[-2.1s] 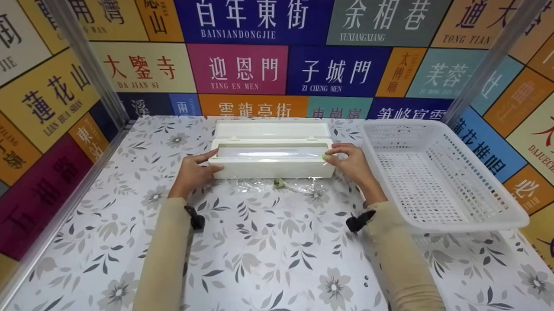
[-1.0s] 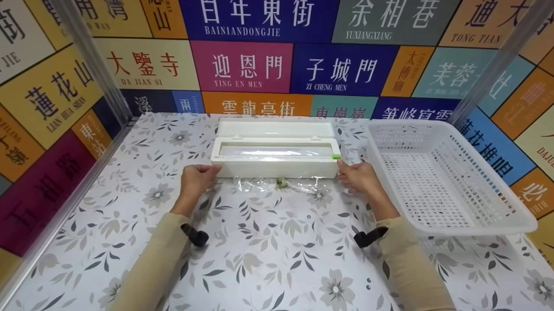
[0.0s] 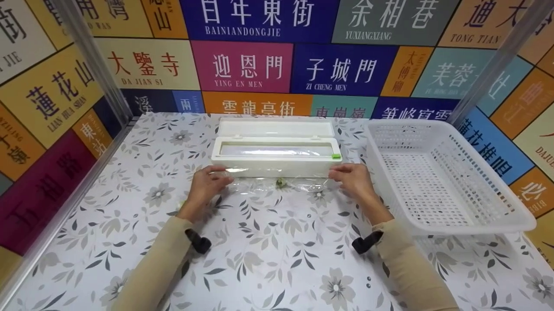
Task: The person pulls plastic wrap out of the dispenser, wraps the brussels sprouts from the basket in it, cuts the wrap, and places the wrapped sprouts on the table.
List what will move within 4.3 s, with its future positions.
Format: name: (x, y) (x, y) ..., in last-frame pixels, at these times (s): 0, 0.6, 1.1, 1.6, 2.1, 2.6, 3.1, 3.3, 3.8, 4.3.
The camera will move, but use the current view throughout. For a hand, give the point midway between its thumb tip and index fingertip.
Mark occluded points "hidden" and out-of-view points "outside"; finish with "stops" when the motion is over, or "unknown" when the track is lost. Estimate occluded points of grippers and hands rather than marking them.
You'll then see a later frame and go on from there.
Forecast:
small green brussels sprout: (280, 183) (280, 183) (280, 183) (280, 183) (278, 182) (278, 185) (280, 185) (281, 189) (285, 197) (291, 207)
clear plastic wrap piece: (280, 182) (281, 185) (281, 184) (281, 184) (279, 184) (278, 189) (282, 190) (284, 193) (286, 200) (292, 210)
left hand: (235, 170) (235, 186) (228, 181) (263, 169) (278, 176) (278, 178) (289, 191) (288, 192) (291, 193) (293, 203)
right hand: (335, 167) (337, 175) (349, 172) (308, 165) (285, 176) (286, 182) (287, 182) (286, 185) (293, 192) (305, 213)

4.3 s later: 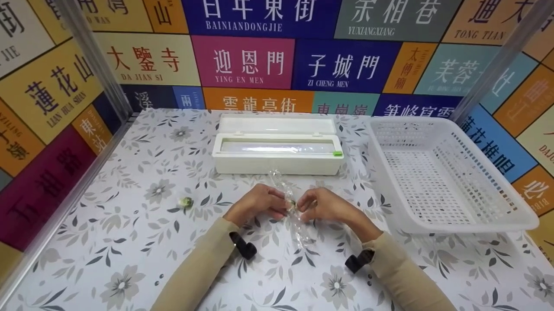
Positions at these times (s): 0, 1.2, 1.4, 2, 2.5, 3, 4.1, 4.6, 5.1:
clear plastic wrap piece: (293, 207) (290, 198) (289, 196) (289, 196) (292, 199) (290, 210) (289, 214) (291, 210) (293, 207)
right hand: (306, 210) (297, 200) (297, 199) (301, 196) (299, 204) (302, 203) (298, 210) (296, 208) (302, 202)

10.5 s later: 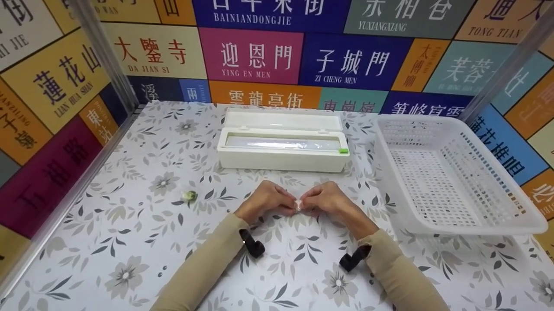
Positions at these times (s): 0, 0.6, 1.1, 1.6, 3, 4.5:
small green brussels sprout: (298, 205) (298, 206) (297, 205) (297, 205) (275, 188) (207, 205)
clear plastic wrap piece: (298, 205) (298, 206) (297, 205) (297, 205) (275, 188) (207, 205)
left hand: (301, 200) (300, 199) (300, 198) (300, 199) (280, 182) (208, 198)
right hand: (306, 200) (304, 197) (303, 199) (304, 198) (281, 182) (215, 200)

